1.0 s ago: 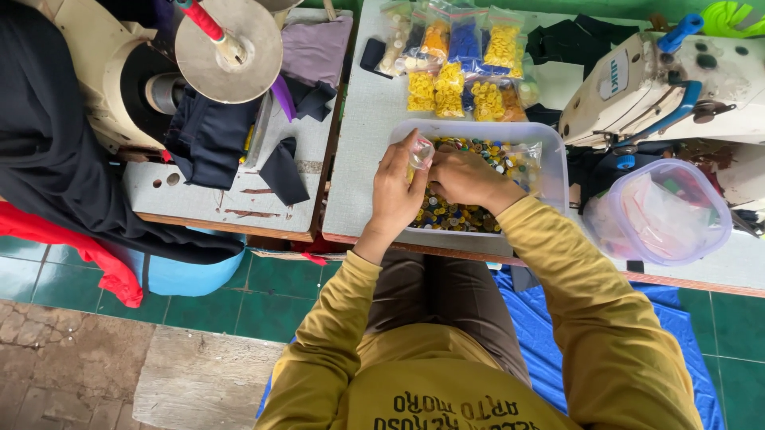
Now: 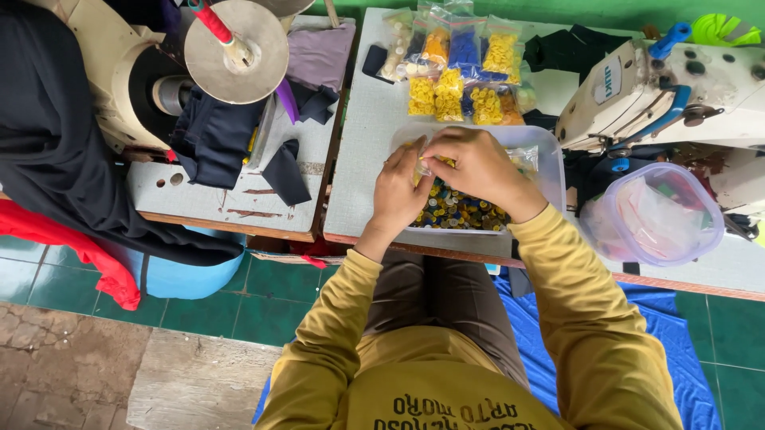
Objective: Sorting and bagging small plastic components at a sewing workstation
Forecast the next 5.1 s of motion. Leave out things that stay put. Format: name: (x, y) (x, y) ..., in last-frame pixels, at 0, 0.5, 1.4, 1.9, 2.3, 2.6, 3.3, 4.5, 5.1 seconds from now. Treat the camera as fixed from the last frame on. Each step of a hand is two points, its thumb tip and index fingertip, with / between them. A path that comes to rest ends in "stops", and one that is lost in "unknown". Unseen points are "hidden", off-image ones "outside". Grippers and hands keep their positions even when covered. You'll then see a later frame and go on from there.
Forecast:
small clear plastic bag: (422, 167) (418, 156) stops
left hand: (432, 166)/(425, 139) (422, 161)/(414, 133) stops
right hand: (429, 156)/(420, 157) (441, 176)/(435, 179) (447, 157)/(439, 160) (434, 157)/(436, 156) (437, 159)/(440, 161) (428, 160)/(432, 161) (441, 124)/(427, 123) (431, 179)/(432, 178) (423, 163)/(421, 165)

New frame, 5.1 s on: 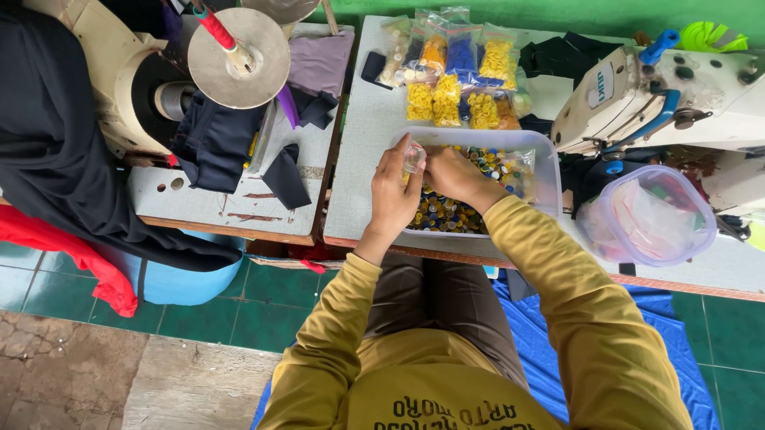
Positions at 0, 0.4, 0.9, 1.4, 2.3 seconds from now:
right hand: (420, 168)/(418, 170) (417, 168)/(420, 170) (436, 139)/(431, 142) (440, 135)/(432, 138) (449, 178)/(445, 184)

